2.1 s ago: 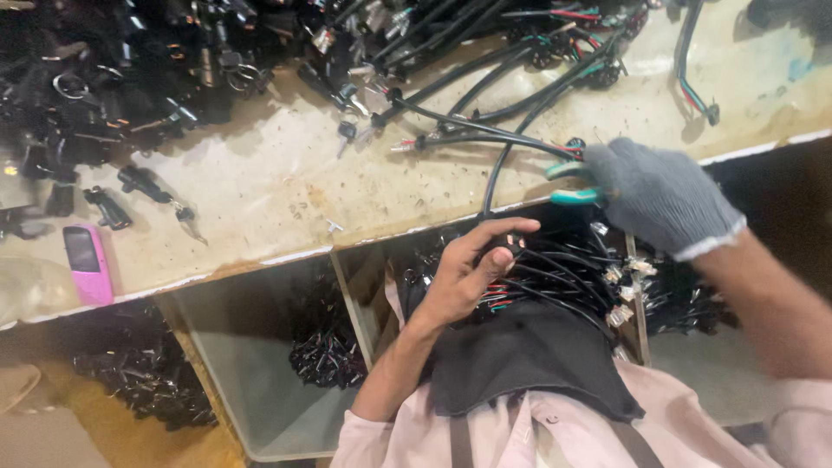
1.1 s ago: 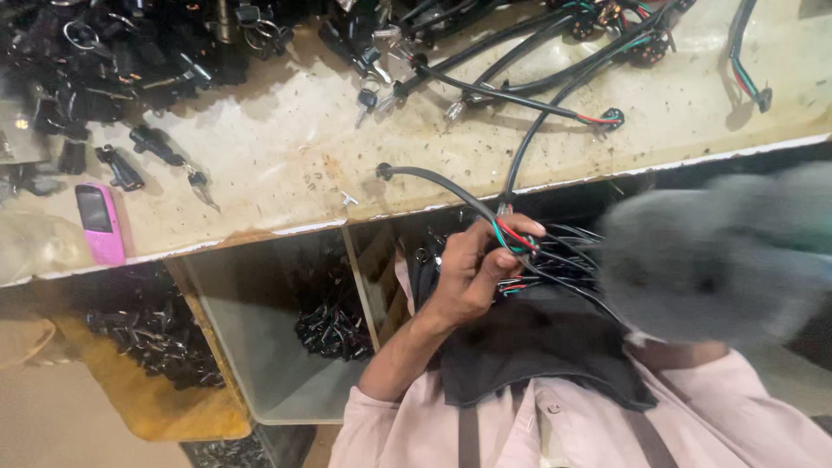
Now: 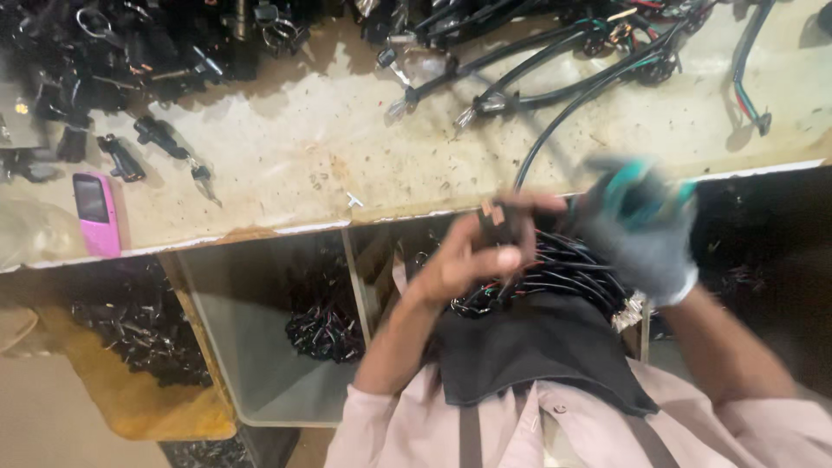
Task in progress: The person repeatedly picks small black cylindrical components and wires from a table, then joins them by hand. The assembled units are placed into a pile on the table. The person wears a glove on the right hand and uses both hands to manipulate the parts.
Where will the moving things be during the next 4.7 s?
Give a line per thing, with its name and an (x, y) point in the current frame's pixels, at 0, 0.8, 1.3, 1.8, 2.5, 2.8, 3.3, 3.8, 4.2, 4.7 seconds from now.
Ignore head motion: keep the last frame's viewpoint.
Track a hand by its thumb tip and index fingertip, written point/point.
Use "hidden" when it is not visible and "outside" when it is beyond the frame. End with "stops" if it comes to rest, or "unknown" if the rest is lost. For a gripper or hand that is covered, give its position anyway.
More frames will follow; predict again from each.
teal-handled pliers: (643, 192) (719, 244) (591, 44) (609, 109) (585, 199) (564, 192) (571, 200) (578, 242) (732, 181) (552, 187)
black cable with connector: (578, 202) (483, 164) hidden hidden hidden hidden hidden hidden hidden hidden
black cable with connector: hidden hidden hidden hidden (492, 115) (486, 129) (501, 133) (475, 162) (502, 194) hidden
black cylindrical key switch: (497, 224) (518, 258) hidden hidden hidden hidden hidden hidden hidden hidden
black cylindrical key switch: hidden hidden hidden hidden hidden (263, 83) (405, 160) (515, 250) (545, 285) (485, 291)
left hand: (517, 257)/(538, 209) (531, 273)/(540, 238) (427, 202)/(435, 184) (86, 17)/outside (271, 73)/(240, 61) (273, 70)/(257, 62) (408, 182)/(394, 129) (528, 251)/(520, 219) (570, 301)/(562, 232) (391, 159)/(397, 130)
right hand: (591, 196)/(598, 167) (623, 243)/(619, 245) (593, 66)/(606, 30) (612, 101)/(627, 90) (598, 165)/(599, 151) (578, 188)/(576, 176) (574, 198)/(581, 170) (543, 243)/(543, 228) (634, 223)/(646, 219) (584, 205)/(589, 186)

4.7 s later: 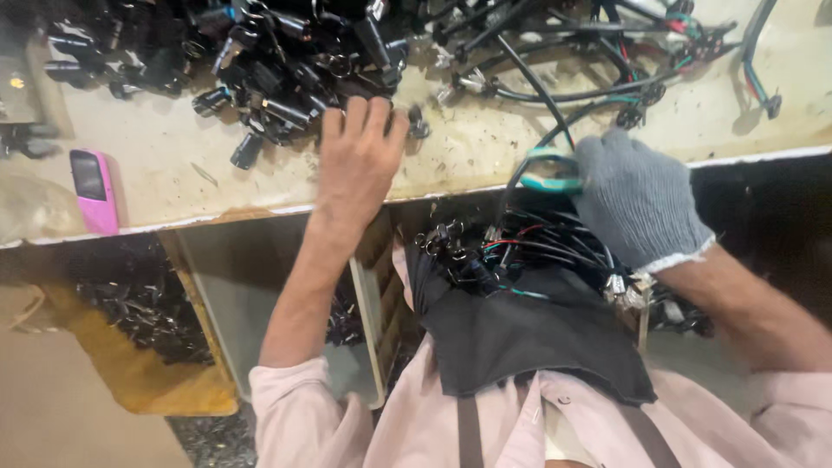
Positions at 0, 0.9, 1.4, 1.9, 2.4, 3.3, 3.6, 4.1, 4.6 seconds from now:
teal-handled pliers: (551, 170) (589, 188) (719, 148) (559, 25) (613, 183) (558, 290) (547, 286) (768, 246) (672, 61)
black cable with connector: (539, 88) (501, 126) (500, 133) (534, 171) (554, 282) hidden hidden hidden hidden
black cable with connector: (524, 166) (524, 166) (524, 166) (524, 166) (524, 166) (477, 190) (489, 196) (500, 199) hidden
black cylindrical key switch: (383, 120) (521, 233) (509, 249) (580, 309) (478, 311) stops
black cylindrical key switch: hidden hidden hidden hidden (357, 46) (512, 234) (509, 232) (511, 238) hidden
left hand: (388, 140)/(394, 110) (530, 246)/(529, 207) (521, 266)/(523, 229) (531, 306)/(568, 243) (385, 91)/(374, 41) (526, 243)/(535, 213) (522, 234)/(532, 211) (534, 245)/(533, 216) (488, 271)/(526, 217)
right hand: (583, 190)/(589, 170) (548, 216)/(544, 199) (592, 182)/(592, 172) (516, 36)/(517, 14) (611, 137)/(614, 127) (556, 268)/(536, 249) (556, 265)/(528, 244) (590, 249)/(598, 225) (698, 76)/(693, 47)

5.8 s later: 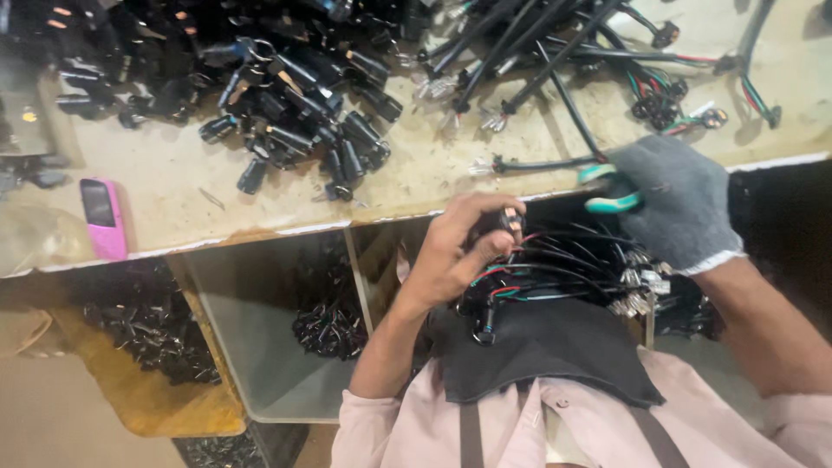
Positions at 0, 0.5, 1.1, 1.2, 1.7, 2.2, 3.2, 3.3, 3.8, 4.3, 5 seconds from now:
teal-handled pliers: (608, 189) (582, 209) (689, 139) (586, 108) (574, 122) (564, 135) (623, 144) (633, 219) (747, 216) (530, 62) (546, 174)
black cable with connector: (569, 104) (519, 145) (526, 149) (536, 206) (572, 269) hidden hidden hidden hidden hidden hidden
black cable with connector: hidden hidden hidden hidden hidden (488, 74) (546, 99) (539, 135) (488, 144) (568, 258) hidden
black cylindrical key switch: (501, 225) (513, 243) (514, 255) (542, 306) (470, 296) (470, 296) hidden hidden hidden hidden hidden
black cylindrical key switch: hidden hidden hidden hidden hidden (360, 149) (506, 256) (500, 254) (513, 262) hidden hidden
left hand: (514, 236)/(511, 208) (527, 248)/(524, 217) (535, 264)/(543, 215) (584, 311)/(601, 252) (476, 224)/(463, 199) (379, 154)/(356, 114) (498, 259)/(523, 251) (505, 267)/(508, 241) (527, 275)/(523, 239) (525, 322)/(571, 258) (389, 86)/(362, 80)
right hand: (597, 192)/(608, 165) (540, 241)/(532, 220) (604, 155)/(613, 155) (541, 107)/(550, 97) (586, 50)/(570, 31) (564, 157)/(575, 109) (563, 173)/(580, 167) (555, 217)/(561, 211) (587, 211)/(593, 212) (491, 70)/(491, 39) (580, 177)/(571, 150)

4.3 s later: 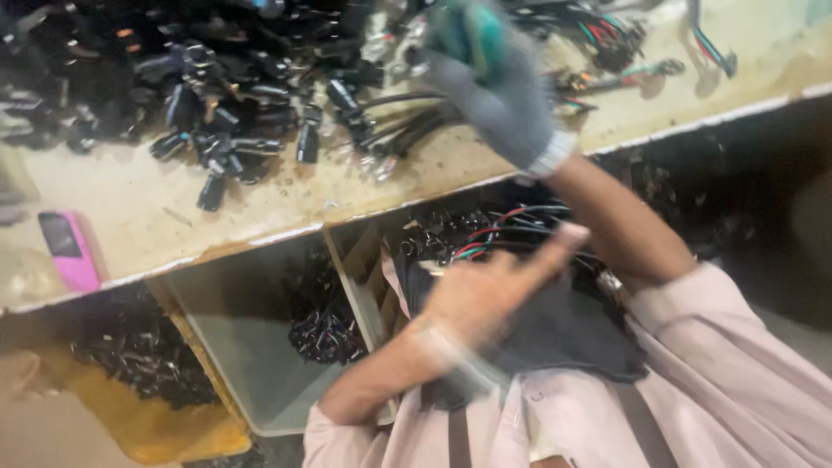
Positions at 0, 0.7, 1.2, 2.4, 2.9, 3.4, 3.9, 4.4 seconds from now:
teal-handled pliers: (474, 36) (516, 152) (528, 151) (636, 101) (560, 149) (538, 134) (603, 196) (593, 182)
black cable with connector: hidden (450, 119) (455, 109) (463, 151) hidden hidden hidden hidden
black cable with connector: hidden hidden hidden hidden (466, 94) (458, 103) (459, 147) (425, 141)
black cylindrical key switch: hidden (327, 95) (351, 161) (494, 229) hidden hidden hidden hidden
black cylindrical key switch: hidden hidden hidden hidden hidden (300, 108) (485, 235) (478, 212)
left hand: (510, 304)/(548, 233) (345, 80)/(316, 77) (398, 149)/(370, 124) (526, 242)/(511, 188) (387, 148)/(369, 111) (328, 143)/(315, 98) (494, 231)/(512, 208) (496, 212)/(496, 193)
right hand: (437, 50)/(431, 17) (550, 152)/(538, 125) (539, 147)/(541, 97) (539, 181)/(544, 153) (545, 151)/(541, 119) (533, 144)/(533, 109) (554, 200)/(546, 195) (554, 184)/(557, 173)

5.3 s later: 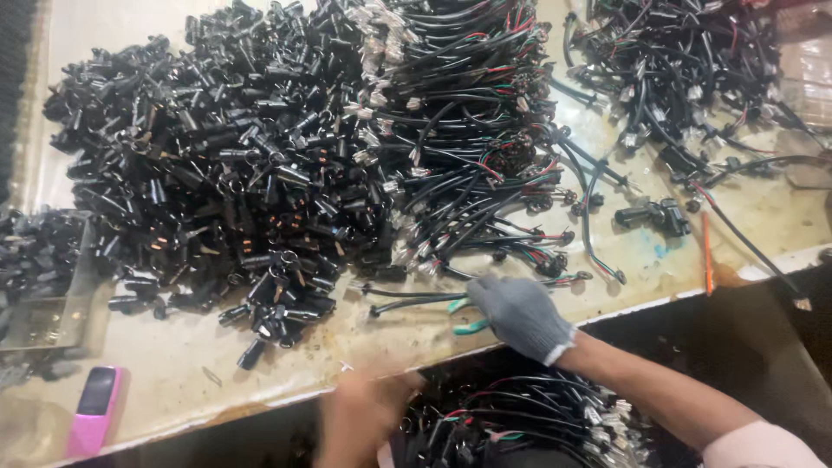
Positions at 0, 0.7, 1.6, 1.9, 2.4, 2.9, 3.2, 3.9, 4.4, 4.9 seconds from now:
teal-handled pliers: (467, 316) (517, 310) (506, 348) (522, 339) (551, 331) (609, 339) (568, 331) (510, 297) (523, 320) (511, 318)
black cable with connector: (416, 302) (448, 300) (456, 302) (461, 300) (461, 307) (421, 355) (417, 369) hidden hidden hidden
black cable with connector: hidden hidden (466, 287) (466, 287) (466, 287) (466, 287) (466, 287) (444, 293) (453, 301) (452, 297)
black cylindrical key switch: hidden (288, 287) (462, 409) (468, 387) (468, 391) (473, 387) (472, 393) hidden hidden hidden
black cylindrical key switch: hidden hidden hidden hidden hidden hidden hidden (324, 322) (314, 308) (323, 304)
left hand: (391, 370)/(379, 344) (300, 296)/(283, 284) (469, 386)/(469, 391) (481, 387)/(480, 369) (483, 387)/(493, 363) (489, 382)/(491, 372) (493, 393)/(491, 371) (355, 341)/(333, 312) (324, 321)/(319, 301) (321, 301)/(328, 299)
right hand: (468, 305)/(472, 288) (527, 313)/(518, 288) (526, 343)/(519, 333) (531, 332)/(533, 318) (526, 352)/(529, 339) (530, 352)/(535, 353) (528, 345)/(536, 344) (529, 296)/(520, 283) (533, 314)/(532, 296) (531, 317)/(527, 303)

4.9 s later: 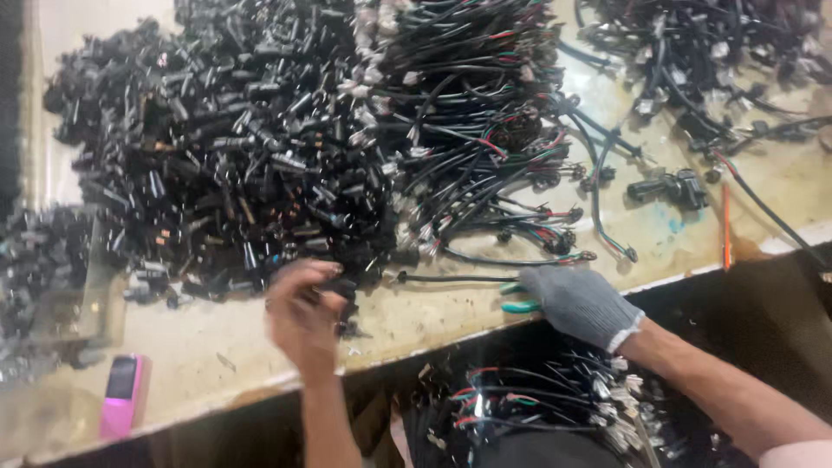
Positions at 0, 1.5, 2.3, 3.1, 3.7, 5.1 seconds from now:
teal-handled pliers: (519, 298) (570, 287) (534, 358) (456, 210) (479, 273) (673, 319)
black cable with connector: (501, 263) (491, 277) (485, 284) (511, 329) hidden hidden
black cable with connector: hidden hidden hidden hidden (460, 209) (427, 312)
black cylindrical key switch: hidden (387, 242) (492, 362) (559, 424) hidden hidden
left hand: (323, 289)/(330, 287) (414, 270)/(412, 242) (506, 359)/(507, 345) (525, 427)/(531, 359) (369, 208)/(360, 183) (496, 361)/(504, 348)
right hand: (539, 296)/(534, 282) (586, 300)/(579, 280) (519, 367)/(512, 348) (451, 226)/(453, 218) (496, 251)/(497, 246) (562, 346)/(558, 340)

